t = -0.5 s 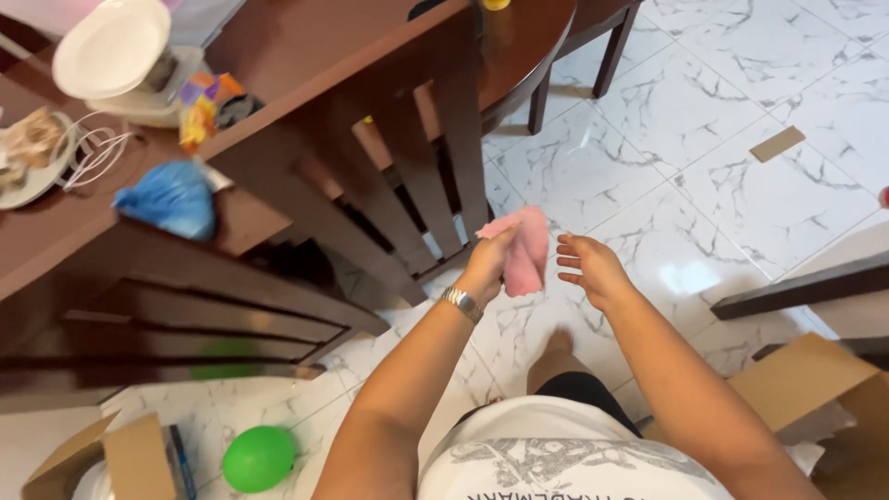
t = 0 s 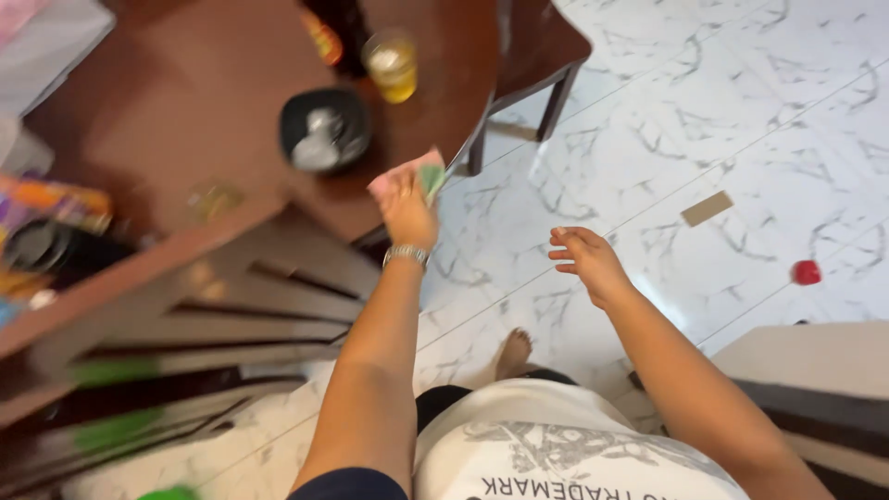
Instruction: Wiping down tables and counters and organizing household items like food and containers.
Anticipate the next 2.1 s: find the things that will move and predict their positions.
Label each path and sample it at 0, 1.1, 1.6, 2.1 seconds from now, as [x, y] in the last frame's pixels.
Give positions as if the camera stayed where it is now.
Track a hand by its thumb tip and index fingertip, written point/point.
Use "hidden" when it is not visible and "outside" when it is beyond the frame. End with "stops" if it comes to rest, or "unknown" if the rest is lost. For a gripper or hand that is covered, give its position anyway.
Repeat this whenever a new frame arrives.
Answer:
pink and green cleaning cloth: [411, 176] outside outside outside
left hand: [433, 191]/[418, 164] outside outside outside
right hand: [558, 231]/[553, 234] outside/[556, 12] outside outside

